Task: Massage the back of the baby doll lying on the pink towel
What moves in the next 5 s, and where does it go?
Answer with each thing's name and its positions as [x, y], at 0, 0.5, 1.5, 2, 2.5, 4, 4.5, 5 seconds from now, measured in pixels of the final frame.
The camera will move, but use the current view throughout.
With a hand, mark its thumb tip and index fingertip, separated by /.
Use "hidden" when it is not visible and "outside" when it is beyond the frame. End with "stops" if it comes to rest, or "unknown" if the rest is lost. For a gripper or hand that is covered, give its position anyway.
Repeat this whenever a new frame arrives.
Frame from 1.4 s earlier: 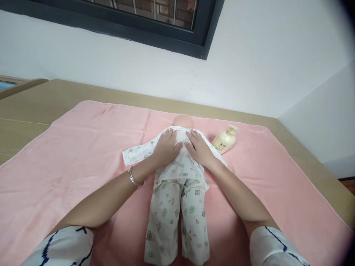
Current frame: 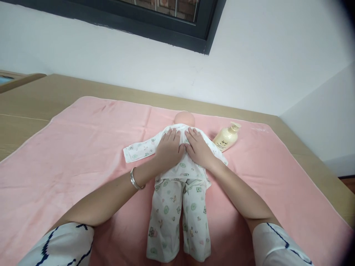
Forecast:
right hand: [186, 146]/[185, 133] [188, 141]/[188, 131] [187, 140]/[186, 130] [187, 148]/[182, 137] [187, 141]/[184, 132] [187, 143]/[187, 132] [186, 145]/[188, 133] [191, 138]/[193, 126]

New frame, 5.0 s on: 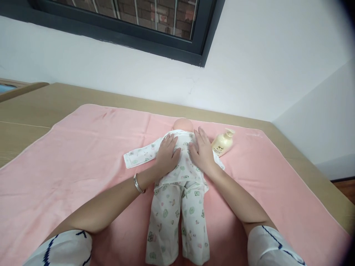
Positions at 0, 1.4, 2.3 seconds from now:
baby doll in patterned pajamas: [180, 182] [186, 187] [186, 187]
left hand: [178, 148]/[178, 137] [193, 175]/[203, 163] [207, 117]/[214, 123]
right hand: [189, 144]/[191, 132] [216, 140]/[212, 127] [230, 140]/[228, 127]

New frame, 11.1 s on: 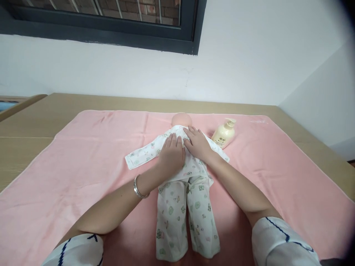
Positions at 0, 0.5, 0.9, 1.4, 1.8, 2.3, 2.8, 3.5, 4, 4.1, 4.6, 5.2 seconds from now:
left hand: [183, 147]/[179, 137] [182, 146]/[178, 136] [181, 141]/[176, 133] [182, 147]/[180, 137] [179, 140]/[176, 134] [178, 140]/[175, 134] [179, 143]/[180, 138] [180, 147]/[179, 146] [181, 147]/[180, 138] [181, 149]/[183, 143] [179, 145]/[179, 146] [182, 149]/[180, 143]
right hand: [185, 139]/[184, 129] [186, 138]/[186, 129] [185, 143]/[186, 136] [185, 140]/[186, 132] [184, 144]/[183, 140] [186, 146]/[186, 143] [186, 144]/[189, 144] [186, 147]/[188, 139] [185, 140]/[188, 132] [186, 140]/[189, 134] [187, 146]/[191, 146] [187, 141]/[188, 136]

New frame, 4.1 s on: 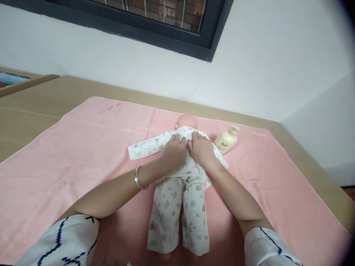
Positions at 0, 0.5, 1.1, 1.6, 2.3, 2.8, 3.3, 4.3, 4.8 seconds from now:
left hand: [183, 148]/[186, 142] [183, 143]/[182, 145] [185, 147]/[183, 142] [184, 141]/[182, 137] [186, 144]/[183, 134] [187, 146]/[182, 134] [184, 143]/[182, 133] [184, 142]/[182, 132] [199, 123]/[198, 117]
right hand: [190, 140]/[193, 135] [190, 145]/[193, 146] [190, 141]/[192, 136] [189, 141]/[193, 134] [189, 140]/[192, 132] [188, 138]/[191, 132] [190, 138]/[189, 129] [184, 141]/[183, 132] [201, 136]/[207, 114]

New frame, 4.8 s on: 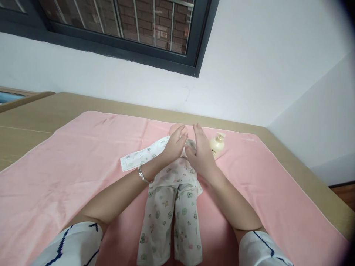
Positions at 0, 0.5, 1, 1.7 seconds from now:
left hand: [186, 133]/[187, 127] [199, 125]/[209, 130] [201, 122]/[210, 126] [177, 131]/[191, 135]
right hand: [188, 145]/[193, 125] [224, 139]/[225, 128] [220, 137]/[216, 136] [210, 139]/[216, 137]

